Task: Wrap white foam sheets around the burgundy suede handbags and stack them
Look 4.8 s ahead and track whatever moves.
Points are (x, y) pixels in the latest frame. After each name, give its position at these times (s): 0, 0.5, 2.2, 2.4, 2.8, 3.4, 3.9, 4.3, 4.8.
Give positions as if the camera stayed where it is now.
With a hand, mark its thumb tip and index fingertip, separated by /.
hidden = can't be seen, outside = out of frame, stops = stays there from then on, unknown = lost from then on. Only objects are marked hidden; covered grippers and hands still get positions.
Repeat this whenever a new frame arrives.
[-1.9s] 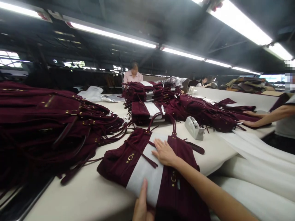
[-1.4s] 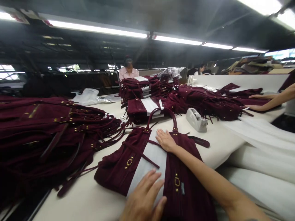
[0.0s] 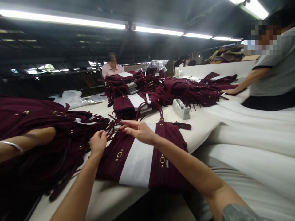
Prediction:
burgundy suede handbag: (141, 157) (141, 156) (144, 154) (143, 154) (144, 157) (139, 150) (140, 151) (138, 150) (129, 166)
white foam sheet: (140, 160) (140, 155) (145, 153) (145, 153) (145, 155) (140, 148) (141, 149) (140, 150) (133, 163)
left hand: (107, 136)/(109, 133) (97, 144)/(102, 148) (104, 164)/(106, 165) (106, 161)/(106, 167) (110, 161)/(110, 171) unknown
right hand: (126, 130)/(122, 123) (189, 156)/(188, 149) (183, 143)/(183, 143) (184, 145)/(186, 142) (185, 148)/(179, 148) (171, 129)/(173, 130) (166, 127)/(164, 123) (200, 114)/(198, 110) (174, 141)/(167, 137)

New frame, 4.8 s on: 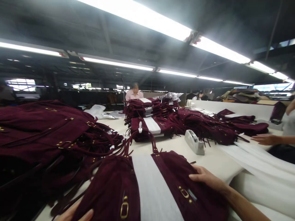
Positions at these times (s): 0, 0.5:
burgundy suede handbag: (150, 190) (152, 105)
white foam sheet: (153, 187) (157, 107)
left hand: (98, 193)/(100, 178) (121, 99)/(118, 92)
right hand: (190, 176)/(182, 169) (179, 104)/(177, 101)

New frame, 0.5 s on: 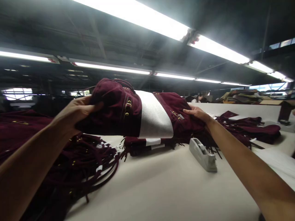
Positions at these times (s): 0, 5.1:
burgundy suede handbag: (147, 114) (150, 134)
white foam sheet: (154, 115) (153, 132)
right hand: (182, 111)/(179, 106) outside

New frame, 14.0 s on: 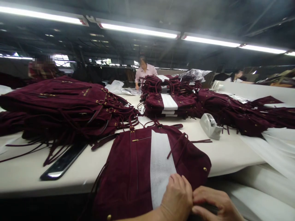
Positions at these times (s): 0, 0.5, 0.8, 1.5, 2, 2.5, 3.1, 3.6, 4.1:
burgundy suede handbag: (150, 169) (150, 166) (149, 157) (140, 160) (142, 147) (146, 153) (148, 155) (150, 153) (153, 152)
white foam sheet: (161, 166) (157, 170) (153, 159) (152, 173) (150, 164) (135, 196) (160, 208) stops
left hand: (189, 190)/(185, 177) (156, 213)/(163, 198) (152, 186)/(160, 177) (129, 199)/(139, 184) (123, 157)/(133, 149) (126, 178)/(130, 163) (125, 179)/(127, 162) (118, 185)/(121, 167) (116, 190)/(118, 173)
right hand: (195, 209)/(193, 212) (174, 147)/(177, 149) (187, 149)/(195, 158) (171, 172)/(172, 159) (154, 160)/(160, 143) (157, 217)/(152, 218) (181, 188)/(178, 168) (184, 169)/(191, 165) (190, 153)/(196, 153)

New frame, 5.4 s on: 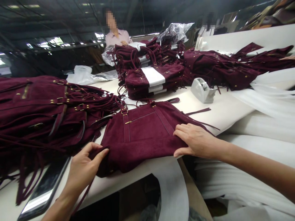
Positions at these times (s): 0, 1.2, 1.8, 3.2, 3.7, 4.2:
burgundy suede handbag: (147, 135) (146, 129) (147, 125) (144, 128) (148, 128) (147, 133)
left hand: (108, 150)/(102, 151) (133, 143)/(130, 142) (124, 152)/(135, 143) (134, 160)/(141, 145) (109, 144)/(101, 137) (104, 134)/(107, 137)
right hand: (173, 156)/(177, 139) (174, 133)/(169, 128) (187, 129)/(177, 126) (157, 138)/(147, 130) (158, 139)/(149, 131) (160, 138)/(150, 132)

